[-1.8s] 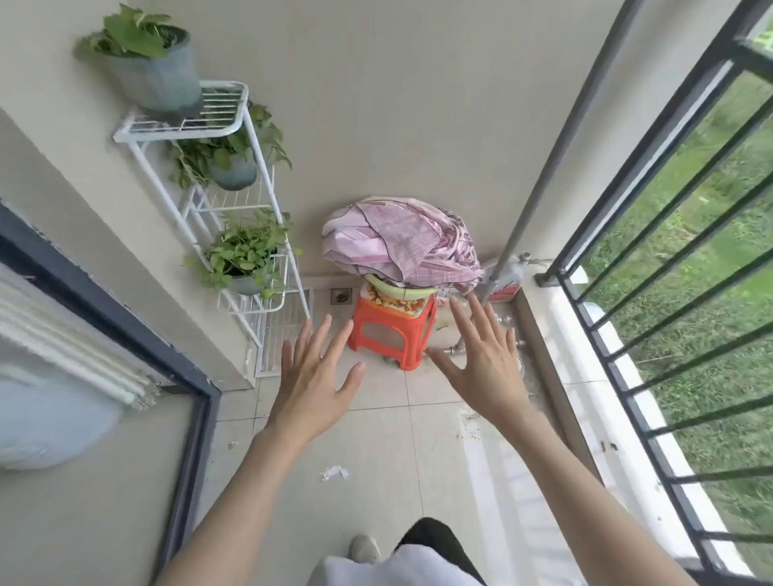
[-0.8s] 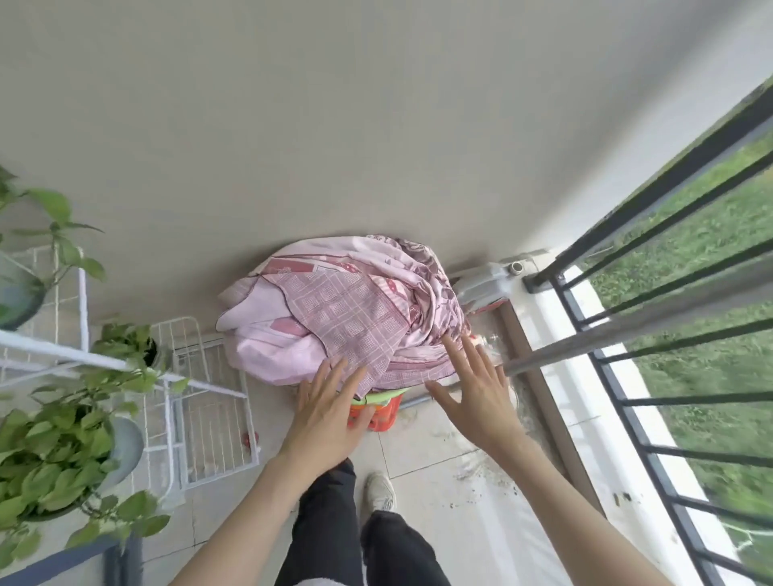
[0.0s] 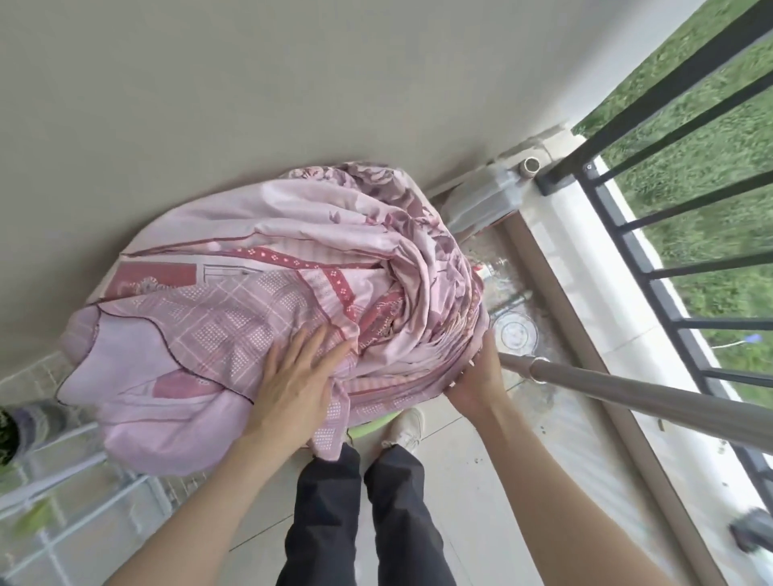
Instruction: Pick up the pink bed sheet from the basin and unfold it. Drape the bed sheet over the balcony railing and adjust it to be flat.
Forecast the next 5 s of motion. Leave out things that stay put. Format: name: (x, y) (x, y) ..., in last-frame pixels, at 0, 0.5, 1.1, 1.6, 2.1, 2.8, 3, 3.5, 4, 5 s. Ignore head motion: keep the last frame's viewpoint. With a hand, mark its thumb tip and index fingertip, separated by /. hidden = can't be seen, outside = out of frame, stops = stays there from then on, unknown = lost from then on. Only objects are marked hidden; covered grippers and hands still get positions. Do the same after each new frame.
pink patterned bed sheet: (284, 308) (280, 313) (242, 317) hidden hidden hidden hidden hidden hidden hidden
left hand: (329, 374)/(348, 329) (433, 310)/(397, 280) (368, 304)/(323, 248) unknown
right hand: (483, 317)/(449, 323) (499, 317)/(425, 322) (476, 271)/(423, 247) unknown

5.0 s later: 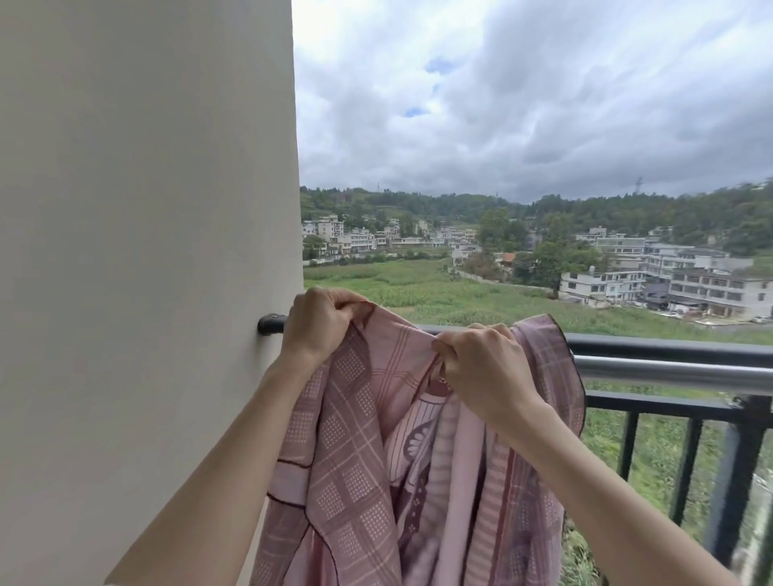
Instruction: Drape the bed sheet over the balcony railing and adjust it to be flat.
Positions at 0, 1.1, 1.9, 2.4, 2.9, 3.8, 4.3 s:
pink patterned bed sheet: (417, 465) (479, 461) (449, 470) (391, 482) (385, 474) (429, 493) outside
left hand: (362, 305)/(364, 298) (418, 297)/(419, 298) (382, 317)/(386, 326) (412, 330)/(423, 316) (507, 361)/(488, 336) (507, 340)/(498, 335) (731, 324)/(717, 328)
right hand: (444, 341)/(444, 359) (444, 361)/(440, 348) (398, 372)/(399, 323) (501, 380)/(504, 344) (541, 347)/(519, 315) (502, 338)/(494, 352) (683, 313)/(652, 329)

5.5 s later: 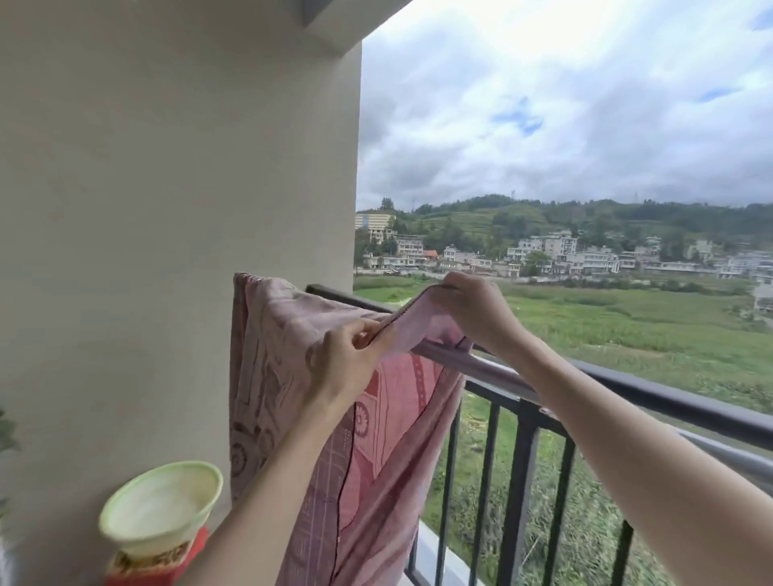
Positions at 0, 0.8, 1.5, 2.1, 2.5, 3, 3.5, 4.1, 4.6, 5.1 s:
pink patterned bed sheet: (350, 435) (236, 502) (175, 570) (89, 509) (68, 516) (41, 464) (48, 452) (43, 422) (55, 418) (94, 386)
left hand: (401, 322)/(393, 325) (416, 444)/(415, 446) outside outside outside/(353, 547) (154, 493)/(213, 451) (161, 484)/(218, 432) (142, 435)/(178, 407) (137, 423)/(149, 388) (173, 423)/(190, 415)
right hand: (438, 286)/(434, 300) (536, 345)/(508, 352) outside/(682, 361) (577, 424)/(516, 405) (485, 403)/(459, 399) (327, 347)/(332, 350) (330, 337)/(321, 341) (236, 354)/(245, 333) (220, 356)/(232, 360) (190, 417)/(187, 424)

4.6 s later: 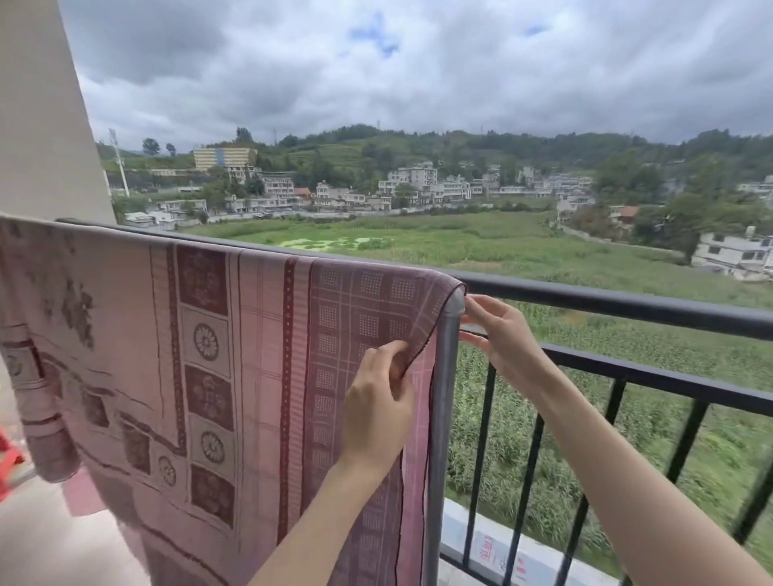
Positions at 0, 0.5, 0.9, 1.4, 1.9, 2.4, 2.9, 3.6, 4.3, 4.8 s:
pink patterned bed sheet: (223, 405) (185, 372) (161, 347) (115, 333) (74, 322) (62, 313) (60, 312) (161, 319) stops
left hand: (413, 368)/(408, 338) (334, 380)/(343, 369) (296, 347)/(295, 346) (244, 337)/(249, 336) (158, 336)/(162, 329) (155, 356)/(159, 334) (93, 420)/(110, 404) outside outside outside
right hand: (457, 300)/(443, 303) (353, 369)/(341, 378) (294, 350)/(287, 356) (245, 345)/(240, 348) (238, 317)/(228, 318) (205, 323)/(199, 329) (128, 433)/(137, 434) outside outside outside

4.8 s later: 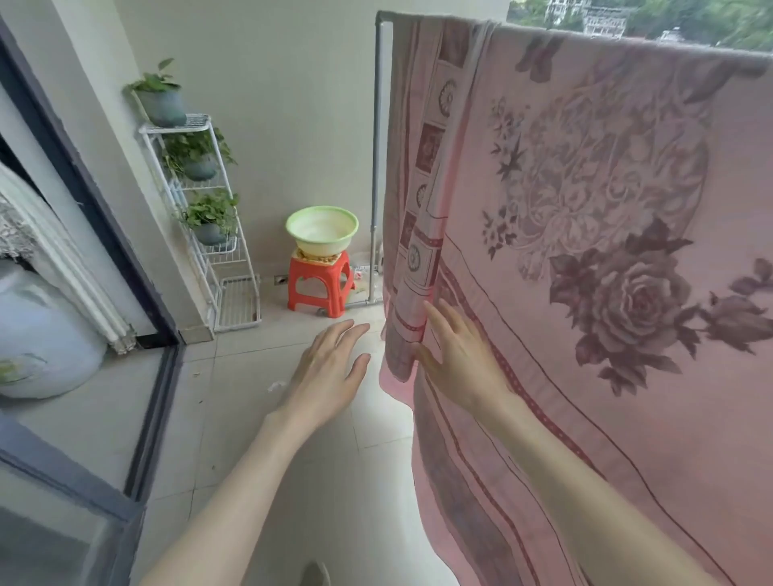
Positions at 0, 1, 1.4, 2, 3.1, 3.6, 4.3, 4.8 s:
pink patterned bed sheet: (580, 278) (580, 278) (456, 107) (448, 100) (476, 97) (478, 88) (505, 87) (529, 65)
left hand: (365, 351)/(365, 319) (438, 68)/(451, 48) (487, 27)/(505, 27) (461, 11)/(473, 16) (489, 36)/(503, 18) (478, 24)/(484, 23) (489, 33)/(499, 16) (516, 21)/(525, 10)
right hand: (415, 341)/(426, 296) (471, 27)/(477, 11) (503, 31)/(517, 16) (512, 24)/(536, 22) (503, 25)/(539, 26) (488, 26)/(519, 12) (499, 27)/(515, 10) (521, 20)/(536, 14)

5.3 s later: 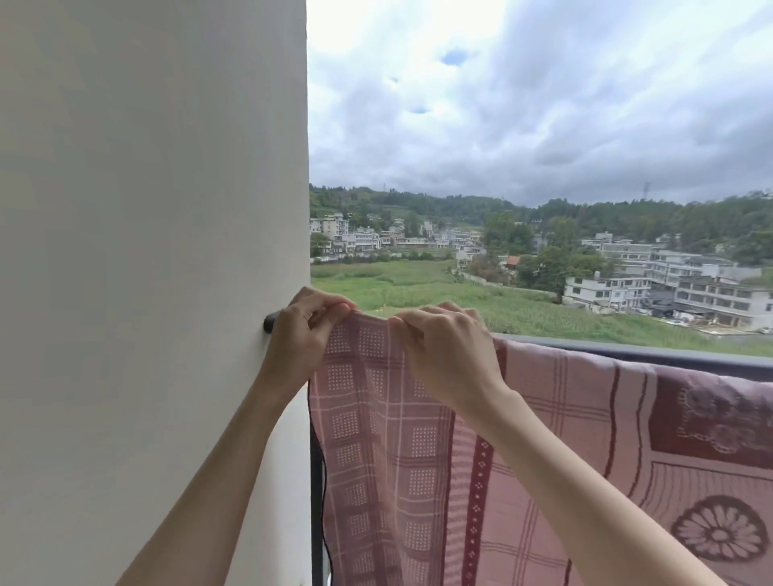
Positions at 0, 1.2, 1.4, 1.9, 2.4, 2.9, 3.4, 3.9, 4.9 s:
pink patterned bed sheet: (543, 459) (619, 521) (638, 533) (589, 520) outside outside outside outside outside
left hand: (349, 306)/(359, 307) (411, 461)/(417, 473) (423, 466)/(429, 474) outside outside outside outside outside outside
right hand: (392, 315)/(395, 329) (500, 564)/(488, 509) outside/(515, 529) outside outside outside outside outside outside

